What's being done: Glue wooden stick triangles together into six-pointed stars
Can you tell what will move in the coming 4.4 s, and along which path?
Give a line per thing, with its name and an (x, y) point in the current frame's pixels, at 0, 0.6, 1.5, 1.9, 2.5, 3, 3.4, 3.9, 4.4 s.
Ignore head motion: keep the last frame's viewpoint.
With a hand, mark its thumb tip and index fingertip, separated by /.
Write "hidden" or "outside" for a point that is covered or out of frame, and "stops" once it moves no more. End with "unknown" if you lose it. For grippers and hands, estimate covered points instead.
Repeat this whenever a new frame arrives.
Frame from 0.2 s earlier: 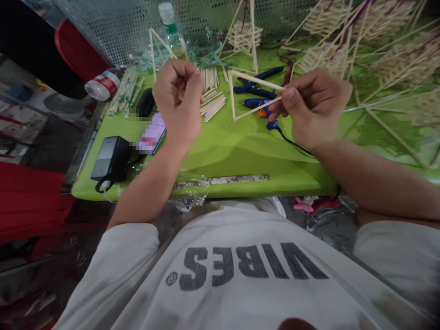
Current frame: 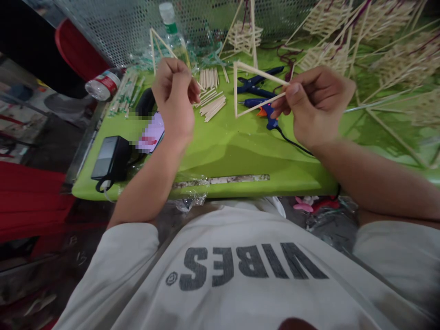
wooden stick triangle: (254, 89) (258, 81) (281, 48) (278, 53) (270, 64) (267, 68) (265, 70) (264, 73) (266, 69)
left hand: (182, 58)/(189, 85) (242, 118)/(235, 119) (222, 116)/(221, 117) (221, 115)/(227, 107) (218, 124)/(231, 120) (211, 126)/(232, 122) (217, 125)/(229, 125) (223, 121)/(228, 125) (216, 118)/(223, 123)
right hand: (289, 86)/(281, 91) (297, 78)/(285, 88) (330, 57)/(310, 75) (317, 60)/(304, 73) (304, 66)/(294, 77) (301, 66)/(293, 79) (302, 62)/(290, 81) (301, 67)/(288, 81) (304, 61)/(290, 79)

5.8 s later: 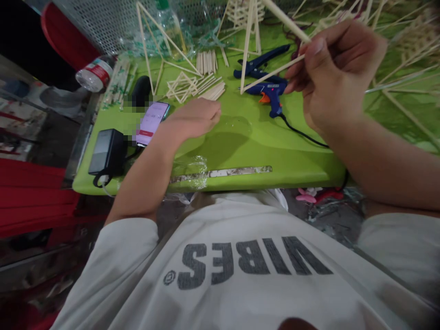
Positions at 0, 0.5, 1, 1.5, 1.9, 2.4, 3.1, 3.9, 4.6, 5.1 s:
wooden stick triangle: (269, 44) (270, 44) (270, 44) (267, 46) (274, 39) (276, 37) (269, 41) (265, 34) (256, 50) (256, 51)
left hand: (220, 115)/(216, 122) (220, 121)/(228, 126) (220, 122)/(224, 125) (225, 123)/(225, 126) (231, 125)/(230, 127) (245, 122)/(242, 128) (248, 92)/(238, 102) (238, 77)/(236, 85) (225, 60)/(227, 78) (217, 75)/(227, 82)
right hand: (315, 31)/(301, 55) (323, 30)/(300, 56) (319, 32)/(302, 55) (306, 35)/(298, 56) (313, 28)/(303, 51) (322, 31)/(303, 49) (317, 22)/(300, 55) (296, 44)/(289, 66) (264, 83)/(265, 100) (263, 88)/(264, 101)

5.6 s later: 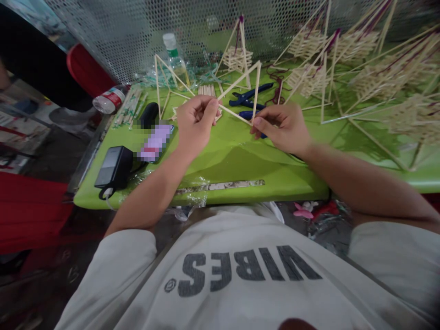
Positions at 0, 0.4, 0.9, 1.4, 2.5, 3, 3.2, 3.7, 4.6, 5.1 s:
wooden stick triangle: (243, 96) (251, 119) (250, 123) (248, 123) (254, 106) (249, 104) (248, 100) (230, 82) stops
left hand: (216, 97)/(221, 107) (231, 109)/(231, 121) (230, 111)/(230, 121) (230, 108)/(228, 121) (250, 134)/(240, 136) (246, 134)/(230, 139) (242, 127)/(229, 134) (232, 111)/(226, 124) (231, 113)/(227, 124) (235, 114)/(228, 125)
right hand: (250, 122)/(253, 129) (276, 98)/(271, 91) (273, 105)/(270, 105) (270, 104)/(268, 105) (278, 95)/(279, 105) (271, 99)/(272, 106) (274, 95)/(269, 105) (250, 141)/(243, 142) (249, 141)/(239, 142) (245, 143)/(240, 146)

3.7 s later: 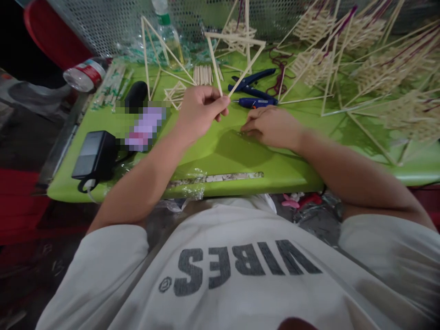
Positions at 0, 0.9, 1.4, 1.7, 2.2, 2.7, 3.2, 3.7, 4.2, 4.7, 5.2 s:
right hand: (248, 132)/(240, 132) (248, 131)/(236, 132) (243, 133)/(237, 136) (254, 114)/(245, 118) (242, 130)/(242, 133) (247, 136)/(243, 138) (248, 136)/(245, 139) (248, 126)/(249, 129) (252, 139)/(251, 141) (233, 136)/(234, 139) (233, 135)/(231, 139)

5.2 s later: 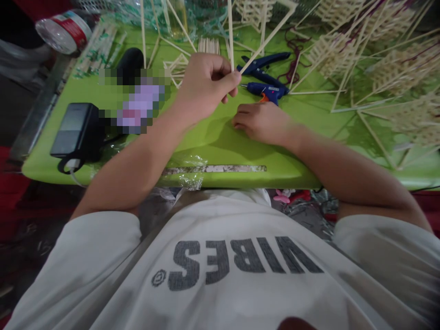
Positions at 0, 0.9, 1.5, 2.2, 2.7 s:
wooden stick triangle: (253, 24) (239, 16) (225, 6) (227, 6) (229, 11)
left hand: (245, 71)/(233, 95) (236, 63)/(225, 82) (234, 47)/(219, 75) (237, 51)/(218, 75) (232, 55)/(220, 79)

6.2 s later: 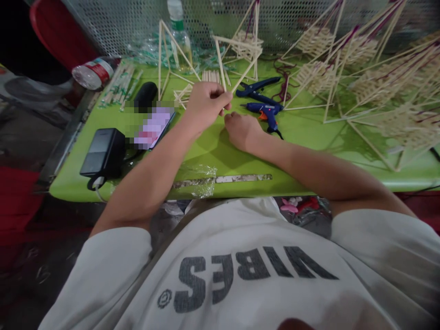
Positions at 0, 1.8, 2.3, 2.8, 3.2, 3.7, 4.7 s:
wooden stick triangle: (235, 61) (205, 58) (216, 68) (235, 78) (245, 88) (242, 105) (250, 101)
left hand: (244, 89)/(228, 107) (214, 82)/(210, 97) (224, 92)/(219, 106) (237, 105)/(232, 115) (248, 113)/(236, 124) (230, 78)/(231, 100) (235, 78)/(229, 99)

